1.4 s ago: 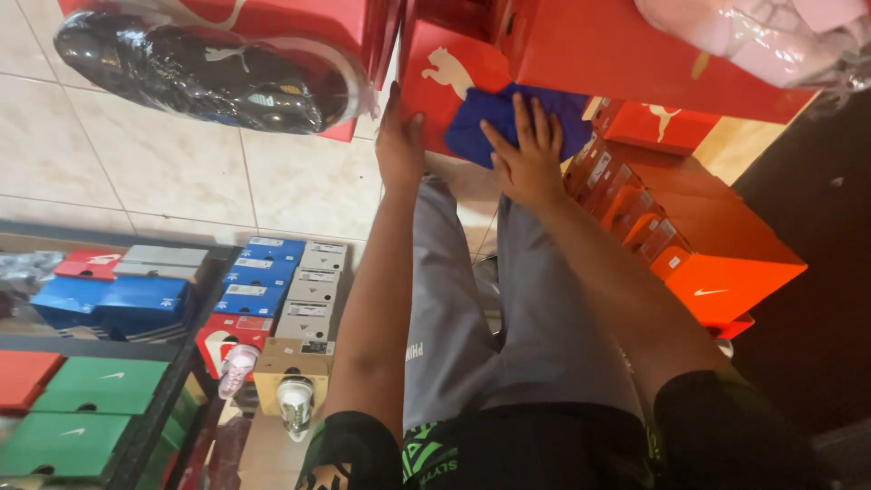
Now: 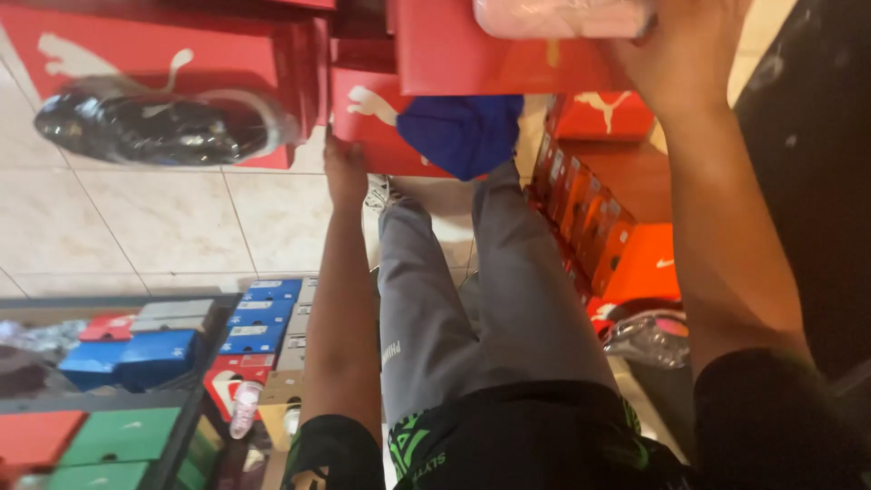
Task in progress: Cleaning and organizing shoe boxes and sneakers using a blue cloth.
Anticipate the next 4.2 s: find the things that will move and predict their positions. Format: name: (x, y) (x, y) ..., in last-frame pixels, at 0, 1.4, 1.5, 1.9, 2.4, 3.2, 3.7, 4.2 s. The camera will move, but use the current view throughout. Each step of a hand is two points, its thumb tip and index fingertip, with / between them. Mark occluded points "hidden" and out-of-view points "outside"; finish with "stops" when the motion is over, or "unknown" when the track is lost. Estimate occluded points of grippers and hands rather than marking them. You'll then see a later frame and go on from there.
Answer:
blue cloth: (460, 132) (460, 132) (460, 132) (460, 132) (473, 139) (571, 183) outside outside
pink sneaker in plastic wrap: (572, 16) (815, 202) (816, 207) outside (822, 227) stops
red Puma shoe box with white logo: (422, 120) (488, 107) (488, 107) (488, 107) (448, 133) (525, 180) outside outside
left hand: (355, 147)/(337, 134) (673, 206)/(667, 180) (681, 215)/(672, 184) (652, 216)/(661, 196) (396, 149)/(363, 135) (422, 177)/(390, 165) outside outside
right hand: (613, 19)/(647, 7) (767, 202)/(791, 195) (764, 205)/(790, 197) (767, 226)/(830, 232) (492, 146)/(523, 113) (581, 170)/(601, 145) outside outside

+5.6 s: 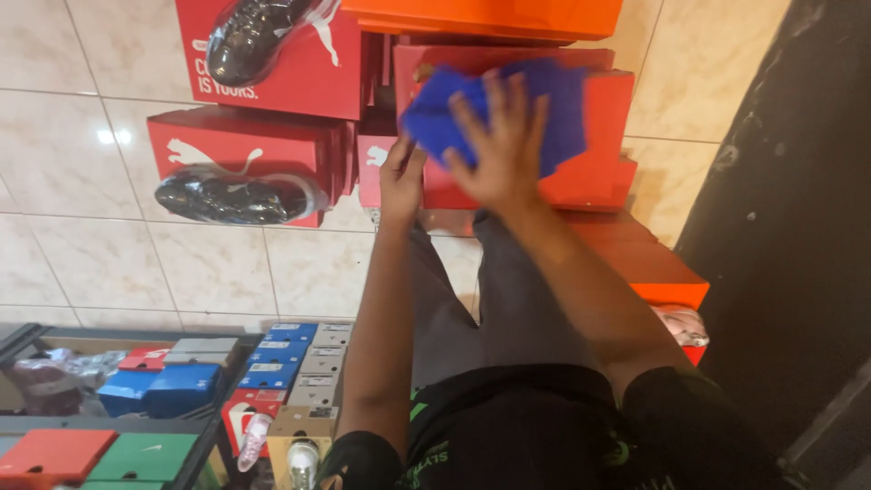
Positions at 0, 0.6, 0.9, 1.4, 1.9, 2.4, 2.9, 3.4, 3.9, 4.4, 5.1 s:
blue cloth: (493, 116) (453, 148) (563, 123) (574, 138) (543, 89) (416, 81) (385, 72) (429, 65) (513, 67) (507, 82) (520, 130)
red Puma shoe box with white logo: (524, 143) (496, 137) (505, 141) (510, 136) (497, 133) (500, 146) (498, 149) (496, 141) (498, 139) (497, 149) (505, 153)
left hand: (422, 145)/(416, 123) (355, 173)/(354, 154) (352, 166)/(357, 149) (382, 145)/(376, 124) (422, 144)/(390, 113) (422, 146)/(398, 113) (420, 146)/(401, 109) (420, 137)/(400, 104) (418, 137)/(396, 101) (420, 137)/(402, 103) (399, 136)/(389, 103)
right hand: (451, 153)/(459, 97) (416, 183)/(421, 132) (521, 137)/(552, 92) (528, 161)/(553, 119) (498, 134)/(518, 96) (408, 87)/(422, 75) (397, 95)/(401, 77) (441, 80)/(444, 71) (523, 96)/(527, 90) (500, 111)/(517, 87) (458, 154)/(483, 106)

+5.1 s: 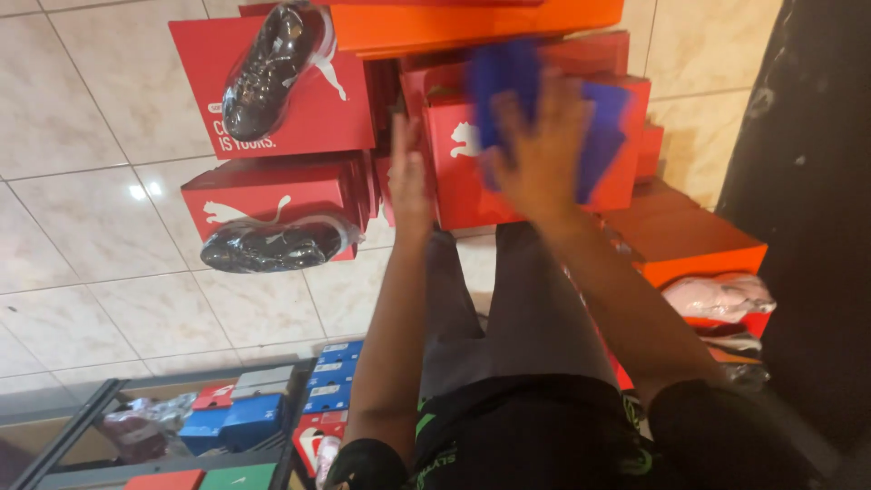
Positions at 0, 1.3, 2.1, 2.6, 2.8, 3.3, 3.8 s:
blue cloth: (544, 120) (619, 120) (615, 94) (573, 122) (488, 107) (440, 112) (439, 115)
red Puma shoe box with white logo: (533, 152) (526, 133) (518, 133) (525, 125) (536, 123) (518, 135) (520, 136)
left hand: (414, 153)/(396, 117) (440, 133)/(417, 99) (439, 131)/(417, 97) (447, 136)/(409, 102) (518, 192)/(499, 131) (438, 133)/(397, 99) (434, 139)/(402, 108)
right hand: (480, 157)/(498, 100) (584, 150)/(620, 104) (617, 105)/(616, 84) (514, 159)/(537, 104) (505, 139)/(514, 89) (501, 132)/(520, 64) (497, 129)/(520, 72)

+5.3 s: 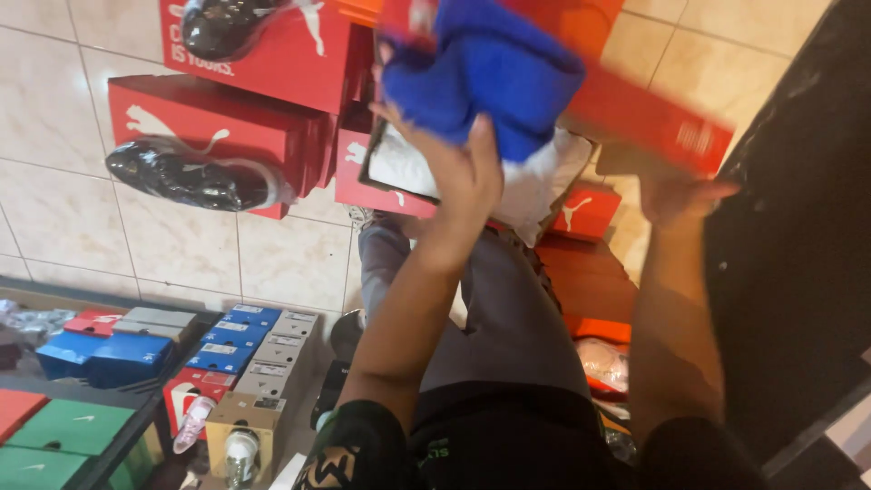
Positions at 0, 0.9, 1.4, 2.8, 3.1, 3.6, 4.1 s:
blue cloth: (483, 75) (609, 79) (545, 58) (571, 68) (472, 42) (452, 44) (481, 48)
red Puma shoe box with white logo: (510, 150) (502, 137) (492, 143) (505, 160) (494, 160) (489, 161) (486, 155)
left hand: (485, 118)/(400, 77) (508, 60)/(557, 34) (573, 89)/(558, 26) (577, 107)/(582, 53) (509, 65)/(496, 20) (476, 84)/(464, 31) (504, 91)/(507, 41)
right hand: (662, 158)/(608, 128) (627, 122)/(642, 102) (619, 132)/(632, 103) (672, 138)/(637, 99) (626, 154)/(627, 133) (630, 151)/(622, 134) (642, 150)/(628, 144)

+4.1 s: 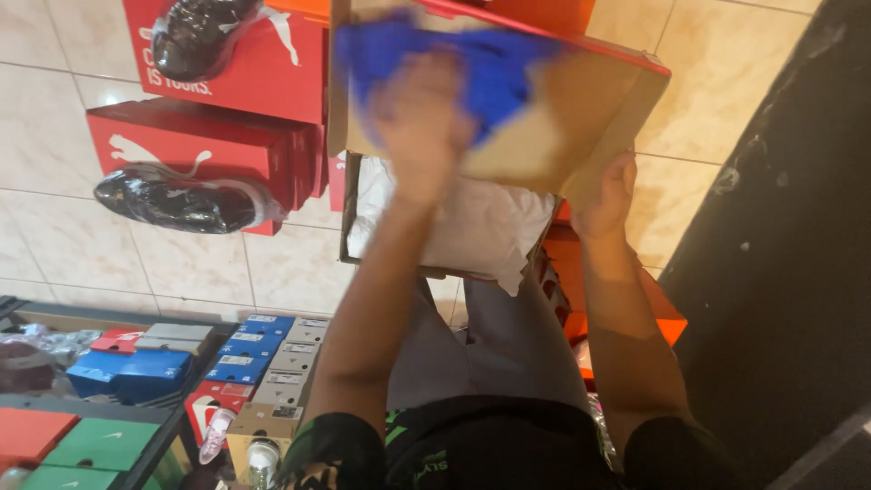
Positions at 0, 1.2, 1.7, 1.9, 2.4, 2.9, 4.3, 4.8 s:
blue cloth: (442, 75) (388, 81) (425, 101) (539, 111) (463, 89) (422, 85) (311, 320) (336, 369)
red Puma shoe box with white logo: (460, 177) (449, 183) (453, 180) (449, 180) (456, 187) (452, 189) (437, 265) (437, 288)
left hand: (470, 114)/(467, 66) (398, 97)/(378, 70) (459, 135)/(461, 100) (496, 125)/(530, 111) (520, 136)/(468, 74) (478, 128)/(456, 66) (304, 285)/(324, 253) (360, 335)/(351, 319)
right hand: (619, 161)/(606, 154) (611, 177)/(594, 181) (630, 170)/(604, 133) (618, 168)/(591, 129) (617, 170)/(590, 158) (587, 178)/(589, 188) (526, 259)/(535, 231) (512, 294)/(531, 261)

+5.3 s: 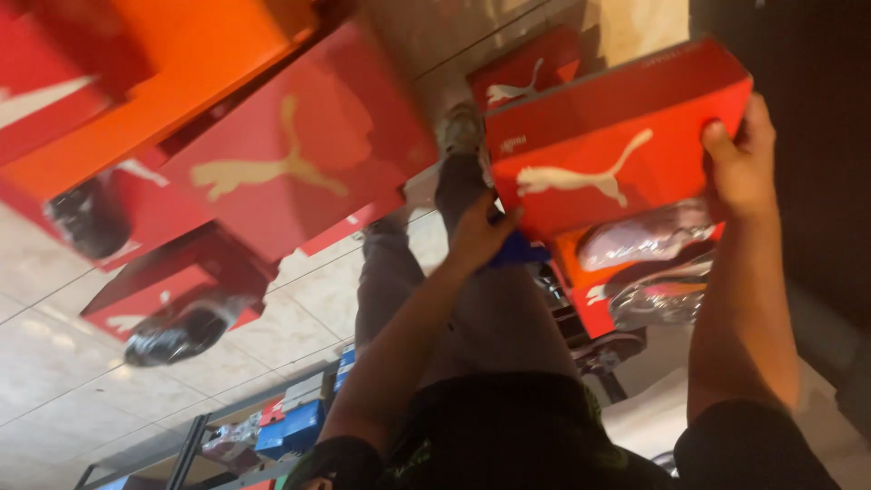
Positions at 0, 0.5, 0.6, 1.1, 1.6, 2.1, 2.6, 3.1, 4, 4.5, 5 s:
blue cloth: (517, 250) (548, 164) (542, 160) (533, 165) (498, 214) (557, 144) (550, 134) (548, 131) (379, 241) (365, 222) (389, 304)
red Puma shoe box with white logo: (612, 150) (608, 80) (595, 75) (581, 74) (570, 72) (578, 80) (575, 84) (579, 83) (578, 105) stops
red Puma shoe box with white logo: (351, 227) hidden hidden hidden hidden hidden hidden hidden (401, 191) (393, 178) (425, 240)
left hand: (519, 210)/(509, 190) (549, 124)/(537, 114) (543, 124)/(532, 112) (546, 130)/(527, 119) (487, 182)/(483, 188) (548, 116)/(524, 111) (532, 100)/(515, 105) (534, 106)/(512, 103) (362, 239)/(336, 238) (343, 220)/(342, 221) (364, 295)/(361, 293)
right hand: (710, 122)/(716, 103) (683, 30)/(673, 31) (671, 22)/(661, 23) (659, 24)/outside (589, 39)/outside (602, 58)/(610, 31) (600, 65)/(605, 40) (610, 59)/(609, 38) (457, 179)/(461, 166) (425, 180)/(440, 162) (431, 259)/(457, 219)

